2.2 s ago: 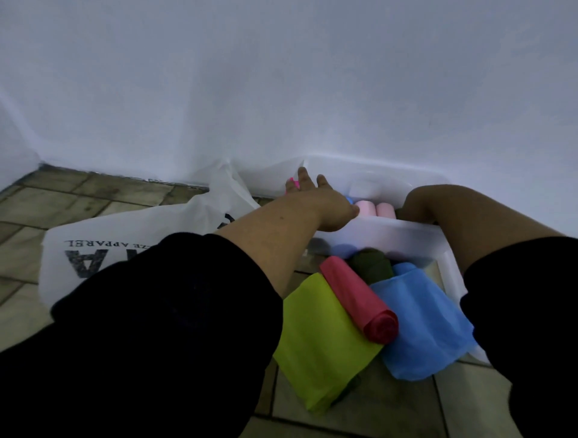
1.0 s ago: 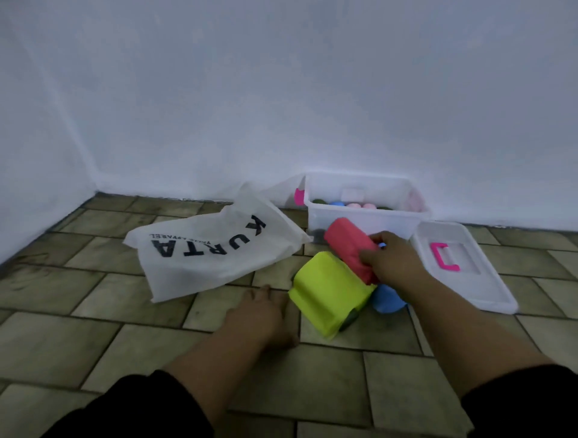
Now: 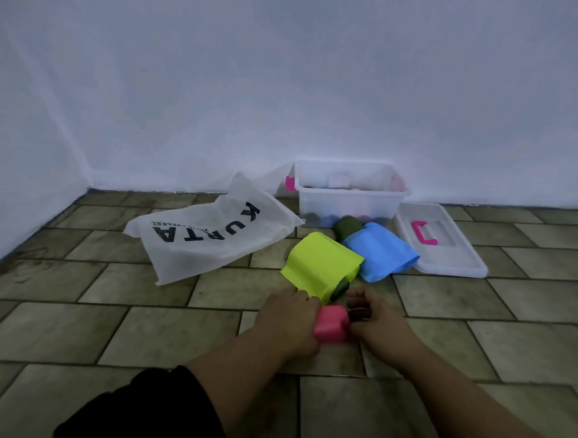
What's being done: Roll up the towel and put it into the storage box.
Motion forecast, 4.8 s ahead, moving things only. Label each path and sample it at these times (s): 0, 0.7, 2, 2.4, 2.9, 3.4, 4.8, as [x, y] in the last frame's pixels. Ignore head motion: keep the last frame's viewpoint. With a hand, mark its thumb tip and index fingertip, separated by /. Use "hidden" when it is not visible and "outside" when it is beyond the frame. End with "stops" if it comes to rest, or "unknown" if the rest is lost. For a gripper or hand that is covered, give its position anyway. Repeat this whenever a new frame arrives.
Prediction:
red towel: [329, 323] [309, 304] [310, 322] [314, 266] [355, 168] [309, 177] [309, 182]
left hand: [319, 337]/[316, 304] [301, 271]/[270, 245] [302, 330]/[306, 308] [315, 269]/[309, 247] [337, 175]/[323, 162] [326, 188]/[299, 165] [318, 275]/[316, 249]
right hand: [349, 328]/[345, 296] [320, 325]/[319, 308] [313, 333]/[311, 295] [335, 251]/[348, 240] [356, 166]/[355, 167] [308, 185]/[308, 189] [333, 243]/[339, 228]

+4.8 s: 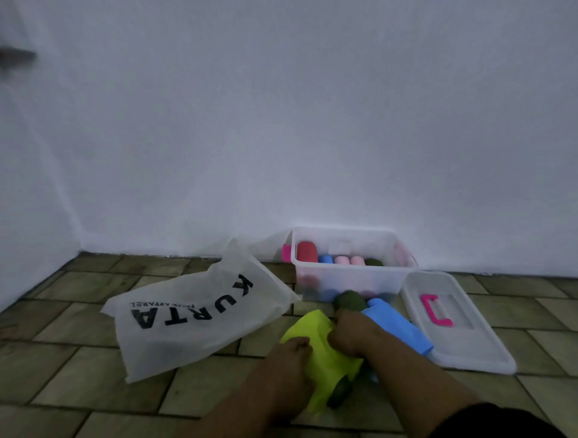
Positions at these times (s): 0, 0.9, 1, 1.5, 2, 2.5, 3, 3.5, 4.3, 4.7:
yellow-green towel: [321, 354] [270, 357] [271, 384] [290, 398] [291, 383] [286, 405] [296, 400] [295, 414] [293, 412] [307, 411]
left hand: [315, 373]/[313, 335] [275, 283]/[280, 275] [283, 331]/[292, 326] [295, 391]/[292, 371] [286, 369]/[277, 361] [273, 376]/[285, 356] [273, 385]/[284, 362] [272, 385]/[283, 362] outside/[303, 430] outside/[313, 407]
right hand: [332, 330]/[339, 309] [278, 387]/[266, 351] [280, 420]/[268, 384] outside/[306, 358] outside/[279, 391] outside/[277, 424] outside/[294, 434] outside/[297, 436] outside/[306, 426] [331, 426]/[330, 419]

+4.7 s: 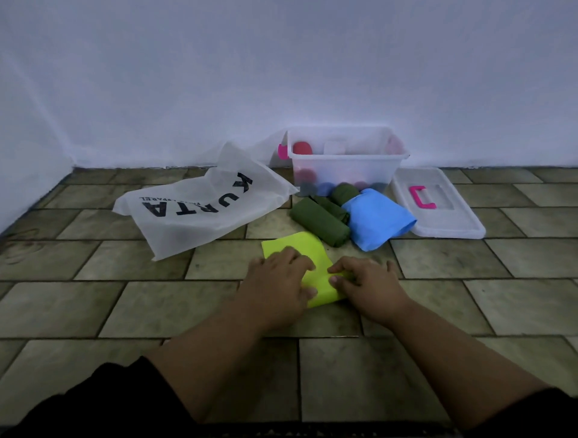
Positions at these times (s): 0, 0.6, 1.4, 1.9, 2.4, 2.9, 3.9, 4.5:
yellow-green towel: [309, 268] [311, 260] [306, 253] [321, 204] [331, 147] [316, 150] stops
dark green towel: [321, 220] [321, 220] [321, 220] [321, 220] [321, 220] [321, 220] [302, 258] [320, 258]
left hand: [315, 286]/[314, 262] [310, 282]/[311, 254] [300, 239]/[271, 220] [320, 176]/[301, 162] [315, 154]/[288, 139] [316, 153]/[288, 137] [308, 216]/[314, 206] [323, 268]/[320, 246]
right hand: [329, 273]/[328, 271] [327, 256]/[321, 247] [305, 249]/[317, 252] [323, 204]/[319, 203] [334, 147]/[339, 148] [314, 148]/[321, 147] [314, 262]/[299, 244] [309, 226]/[305, 234]

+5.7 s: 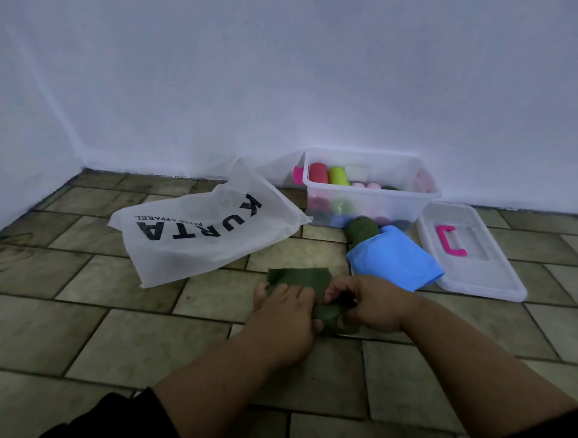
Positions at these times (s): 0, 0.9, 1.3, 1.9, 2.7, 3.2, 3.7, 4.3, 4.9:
dark green towel: [312, 296] [315, 302] [312, 305] [356, 232] [352, 176] stops
blue towel: [395, 259] [395, 259] [395, 259] [395, 259] [395, 259] [395, 259] [386, 265] [304, 241] [319, 311]
left hand: [321, 315]/[313, 300] [304, 296]/[304, 287] [302, 279]/[277, 253] [352, 189]/[338, 165] [347, 178]/[324, 156] [347, 223]/[339, 189] [313, 312]/[311, 263] [273, 193]/[275, 172] [315, 323]/[321, 286]
right hand: [339, 322]/[323, 302] [318, 321]/[310, 292] [315, 304]/[321, 300] [355, 230]/[362, 223] [352, 175]/[363, 180] [420, 246]/[421, 248] [393, 264]/[402, 265] [323, 255]/[315, 229] [336, 275]/[325, 265]

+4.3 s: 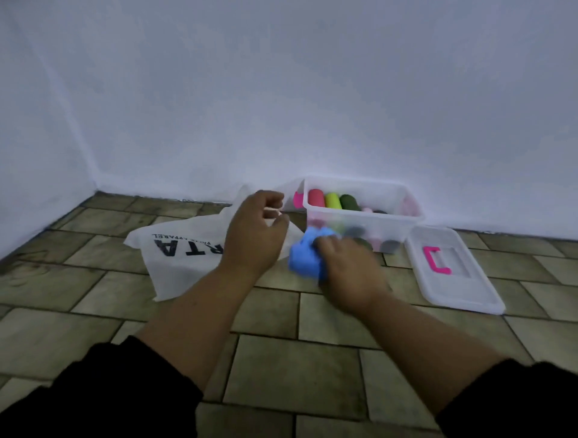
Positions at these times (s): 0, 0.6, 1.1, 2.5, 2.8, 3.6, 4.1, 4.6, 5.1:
blue towel: [310, 253] [322, 315] [318, 308] [313, 310] [317, 309] [316, 330] [319, 327] [324, 319] [327, 310]
left hand: [281, 214]/[283, 197] [317, 333]/[321, 300] [326, 352]/[325, 311] [312, 295]/[316, 286] [312, 307]/[321, 285] [312, 310]/[320, 286] [323, 300]/[320, 284] [316, 327]/[316, 319] [321, 318]/[323, 301]
right hand: [323, 269]/[316, 246] [334, 288]/[325, 279] [314, 276]/[314, 292] [280, 345]/[307, 308] [293, 350]/[310, 335] [334, 364]/[324, 338] [324, 347]/[315, 328] [350, 322]/[340, 311] [341, 319]/[336, 302]

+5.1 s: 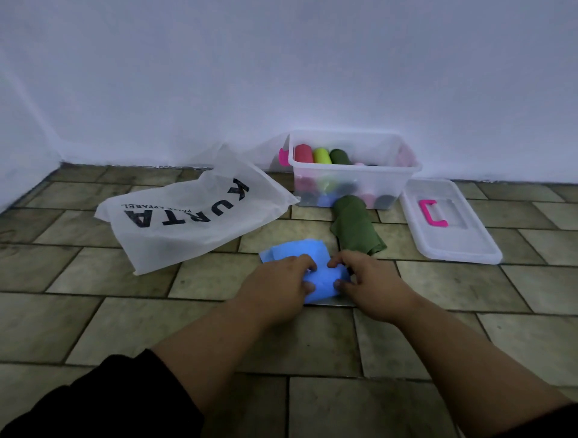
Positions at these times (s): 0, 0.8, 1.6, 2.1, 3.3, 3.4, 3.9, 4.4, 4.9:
blue towel: [316, 271] [310, 261] [337, 224] [366, 147] [360, 154] stops
dark green towel: [357, 226] [357, 226] [357, 226] [357, 226] [315, 253] [320, 265] [322, 256] [333, 238] [338, 226]
left hand: [313, 280]/[314, 262] [307, 251]/[300, 234] [343, 200]/[326, 171] [343, 171]/[325, 154] [302, 281]/[290, 234] [314, 281]/[302, 227] [318, 218]/[319, 215] [340, 250]/[339, 233] [340, 214]/[338, 212]
right hand: [333, 279]/[328, 262] [318, 270]/[314, 246] [338, 230]/[340, 223] [365, 156]/[386, 142] [326, 276]/[323, 240] [330, 279]/[322, 253] [332, 264]/[336, 255] [339, 274]/[337, 245] [346, 254]/[343, 217]

